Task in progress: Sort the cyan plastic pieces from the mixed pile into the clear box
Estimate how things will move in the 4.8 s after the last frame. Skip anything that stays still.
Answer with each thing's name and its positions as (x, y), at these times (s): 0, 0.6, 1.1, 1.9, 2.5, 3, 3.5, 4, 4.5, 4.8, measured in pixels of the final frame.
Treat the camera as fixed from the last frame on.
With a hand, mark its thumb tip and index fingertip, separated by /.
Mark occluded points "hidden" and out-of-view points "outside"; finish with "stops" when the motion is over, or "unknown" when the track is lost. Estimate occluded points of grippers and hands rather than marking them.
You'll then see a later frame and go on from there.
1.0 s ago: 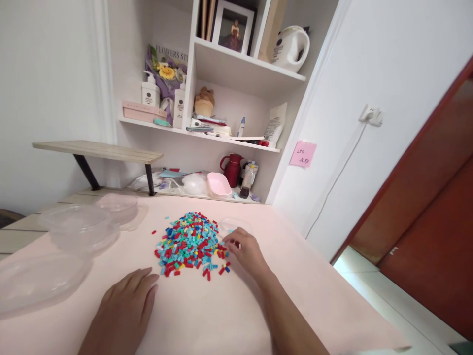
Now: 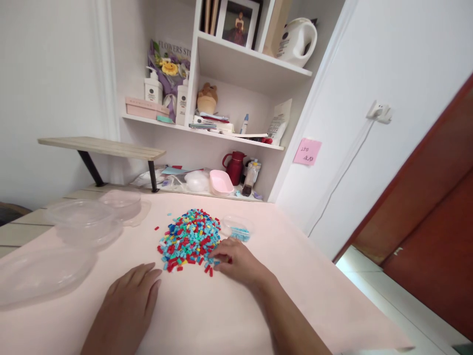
right hand: (217, 267)/(210, 261) (225, 259)/(218, 256) (253, 220)/(247, 219) (223, 259)/(214, 260) (218, 264)/(204, 272) (227, 251)/(217, 251) (226, 260)/(217, 257) (227, 259)/(218, 256) (225, 263)/(218, 262) (225, 256)/(219, 256)

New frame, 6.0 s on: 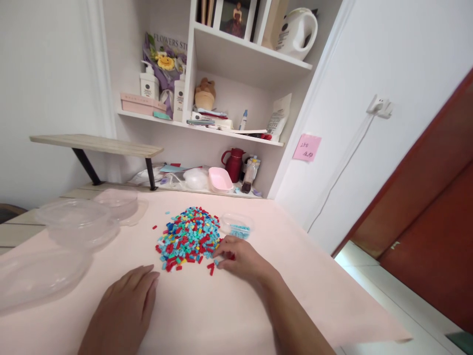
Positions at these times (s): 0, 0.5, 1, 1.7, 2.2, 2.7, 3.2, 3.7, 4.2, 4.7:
right hand: (221, 267)/(214, 260) (220, 267)/(214, 264) (246, 221)/(245, 213) (219, 259)/(207, 261) (220, 258)/(212, 260) (250, 220)/(246, 214) (227, 245)/(217, 245) (225, 252)/(212, 252) (221, 251)/(216, 256) (218, 262)/(208, 256)

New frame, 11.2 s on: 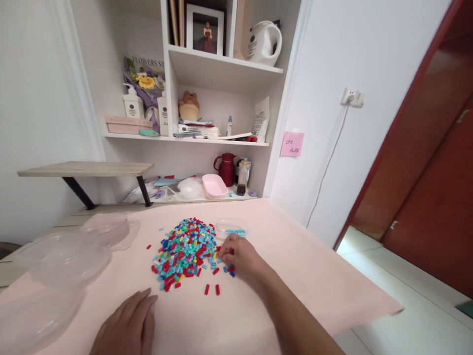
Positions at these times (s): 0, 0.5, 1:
cyan plastic piece: (220, 257) (231, 231) hidden
right hand: (226, 259)/(219, 258) (231, 233)/(229, 233) (235, 228)/(233, 233)

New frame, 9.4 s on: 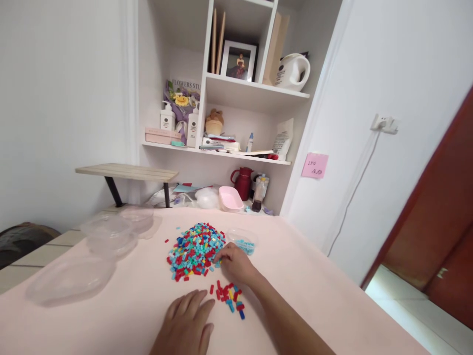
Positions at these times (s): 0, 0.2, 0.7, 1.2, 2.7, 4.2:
right hand: (226, 260)/(215, 262) (232, 263)/(220, 264) (230, 264)/(221, 265) (232, 264)/(223, 263) (227, 260)/(221, 261) (251, 236)/(251, 228)

